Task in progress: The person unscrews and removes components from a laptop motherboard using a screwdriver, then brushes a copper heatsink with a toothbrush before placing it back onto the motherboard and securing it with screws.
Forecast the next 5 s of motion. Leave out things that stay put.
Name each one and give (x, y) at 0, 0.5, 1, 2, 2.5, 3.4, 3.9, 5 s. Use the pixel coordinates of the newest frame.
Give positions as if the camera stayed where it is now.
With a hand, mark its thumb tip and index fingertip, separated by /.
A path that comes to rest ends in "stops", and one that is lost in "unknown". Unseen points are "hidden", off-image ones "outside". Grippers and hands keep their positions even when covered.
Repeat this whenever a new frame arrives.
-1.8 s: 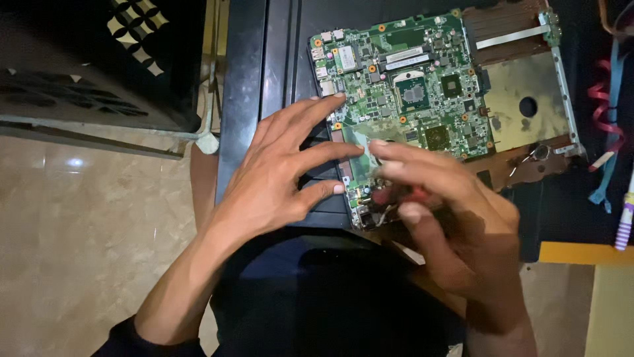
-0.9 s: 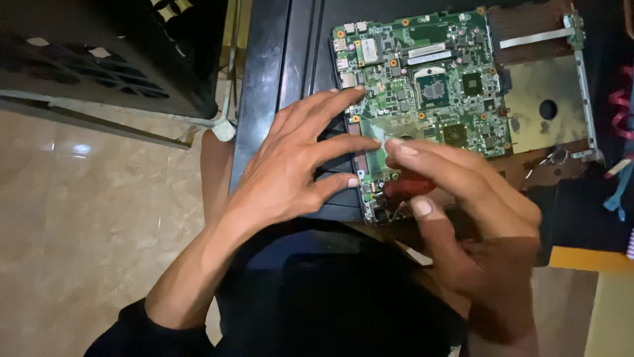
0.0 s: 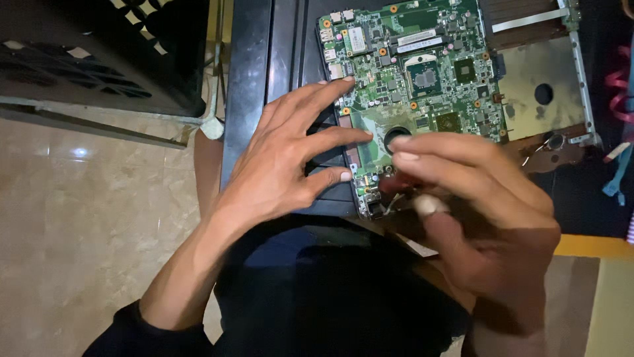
laptop base with green motherboard: (459, 98) (459, 98) (459, 98) (459, 98) (459, 98) (473, 117) (480, 112) (477, 112)
red-handled screwdriver: (398, 182) (395, 188) (411, 187) (403, 188) (415, 190) (421, 203) (442, 212) (431, 200)
left hand: (350, 171)/(366, 138) (349, 171)/(366, 136) (348, 172)/(368, 137) (351, 170)/(367, 138) (354, 173)/(369, 139) (398, 219)/(410, 177) (401, 204)/(411, 188) (404, 211)/(416, 175)
right hand: (421, 187)/(399, 158) (395, 204)/(409, 175) (421, 195)/(414, 154) (403, 198)/(420, 178) (390, 194)/(430, 164) (371, 215)/(427, 183) (435, 208)/(435, 190) (396, 209)/(434, 161)

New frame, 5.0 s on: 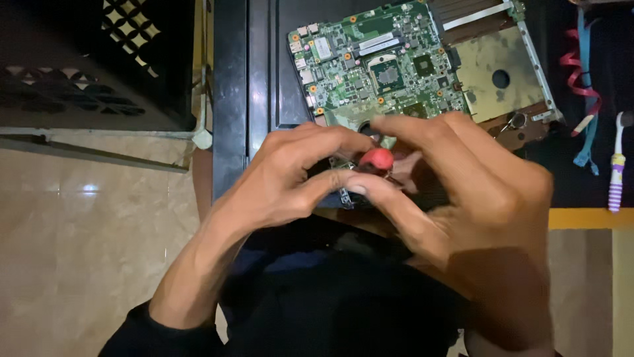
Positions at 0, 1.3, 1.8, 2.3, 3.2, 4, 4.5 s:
red-handled screwdriver: (375, 162) (362, 158) (367, 164) (367, 158) (396, 204) (435, 194) (405, 184)
left hand: (362, 180)/(374, 151) (358, 179)/(368, 152) (368, 185)/(369, 160) (366, 181)/(361, 163) outside (400, 12)/(376, 13) (400, 9)/(382, 4)
right hand: (347, 172)/(374, 128) (357, 160)/(355, 148) (355, 169)/(366, 154) (352, 170)/(360, 150) (380, 204)/(395, 179) (421, 194)/(469, 160) (395, 189)/(425, 155)

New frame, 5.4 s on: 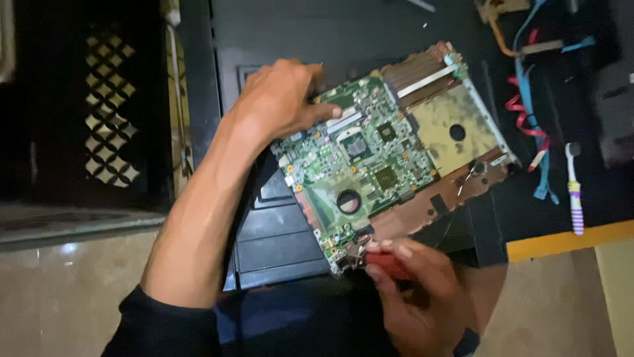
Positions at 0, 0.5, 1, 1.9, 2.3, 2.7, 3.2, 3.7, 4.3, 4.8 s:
laptop base with green motherboard: (388, 156) (396, 128) (394, 128) (396, 126) (396, 127) (396, 127) (397, 126) (395, 126) (397, 129) (369, 170)
red-handled screwdriver: (382, 262) (408, 259) (374, 217) (360, 186) (359, 189) (347, 197) (343, 195) (341, 192) (366, 204) (459, 234)
left hand: (340, 118)/(319, 87) (353, 65)/(328, 62) (298, 54)/(287, 59) (311, 63)/(300, 63) (312, 63)/(301, 62) (311, 63)/(301, 63) (310, 64)/(301, 63) (310, 64)/(300, 64) (309, 64)/(306, 61) (265, 154)/(254, 162)
right hand: (374, 271)/(398, 247) (408, 269)/(406, 233) (365, 228)/(369, 201) (349, 194)/(359, 161) (346, 198)/(355, 165) (343, 203)/(336, 181) (347, 201)/(332, 176) (328, 203)/(326, 181) (348, 206)/(356, 184) (464, 235)/(437, 211)

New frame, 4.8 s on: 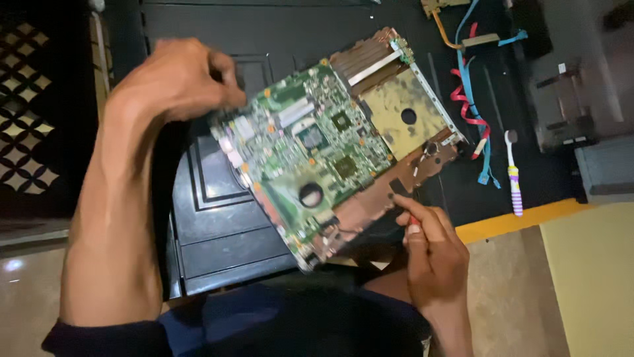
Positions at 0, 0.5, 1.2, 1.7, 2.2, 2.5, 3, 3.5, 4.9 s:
laptop base with green motherboard: (342, 146) (362, 161) (316, 177) (317, 179) (317, 178) (319, 177) (319, 176) (319, 175) (324, 172)
red-handled screwdriver: (413, 221) (415, 214) (400, 206) (432, 217) (474, 176) hidden hidden hidden hidden
left hand: (242, 104)/(230, 110) (323, 102)/(311, 92) (253, 151)/(236, 151) (295, 110)/(270, 84) (306, 116)/(288, 66) (307, 109)/(299, 53) (300, 111)/(311, 37) (300, 111)/(313, 36) (386, 144)/(391, 135)
right hand: (418, 221)/(398, 196) (422, 215)/(407, 185) (401, 202)/(377, 187) (425, 225)/(445, 180) (453, 174)/(463, 147) (435, 172)/(442, 159) (400, 169)/(408, 174) (409, 149)/(415, 139) (427, 163)/(402, 144)

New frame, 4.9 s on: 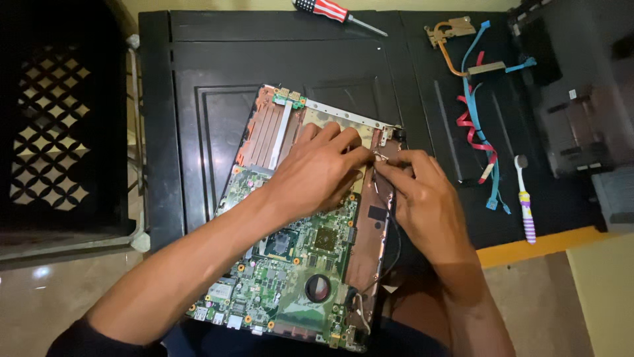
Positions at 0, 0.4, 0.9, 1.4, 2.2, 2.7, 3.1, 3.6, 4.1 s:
red-handled screwdriver: hidden hidden (429, 211) (526, 183) (427, 246) (383, 266) (379, 281) (416, 270) (479, 173)
left hand: (356, 174)/(359, 164) (358, 170)/(364, 163) (355, 164)/(374, 158) (349, 166)/(373, 157) (352, 165)/(369, 157) (350, 169)/(371, 155) (352, 167)/(374, 155) (355, 169)/(368, 155) (348, 178)/(368, 156)
right hand: (401, 183)/(373, 169) (403, 185)/(376, 170) (466, 216)/(470, 196) (505, 196)/(564, 151) (422, 251)/(462, 220) (373, 273)/(411, 235) (369, 292)/(404, 246) (409, 277)/(444, 238) (473, 182)/(519, 146)

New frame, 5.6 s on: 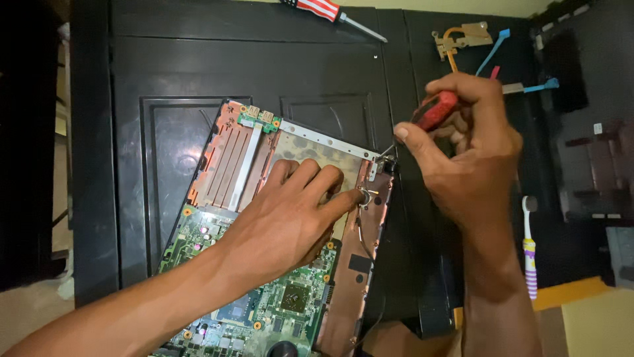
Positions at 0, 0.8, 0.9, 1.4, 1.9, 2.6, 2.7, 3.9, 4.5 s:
laptop base with green motherboard: (273, 260) (273, 260) (273, 260) (273, 260) (273, 260) (273, 260) (273, 260) (275, 280) (276, 286)
red-handled screwdriver: (428, 117) (452, 148) (446, 147) (440, 150) (442, 150) (483, 146) (484, 143) (425, 140) (416, 149)
left hand: (330, 216)/(353, 194) (329, 211)/(351, 192) (331, 211)/(351, 195) (332, 214)/(353, 193) (332, 215)/(355, 195) (327, 215)/(349, 198) (329, 213)/(347, 199) outside outside
right hand: (400, 128)/(433, 90) (433, 149)/(490, 114) (432, 151)/(481, 112) (425, 151)/(471, 108) (427, 151)/(470, 109) (474, 138)/(526, 99) (477, 136)/(526, 97) (410, 139)/(430, 112) outside

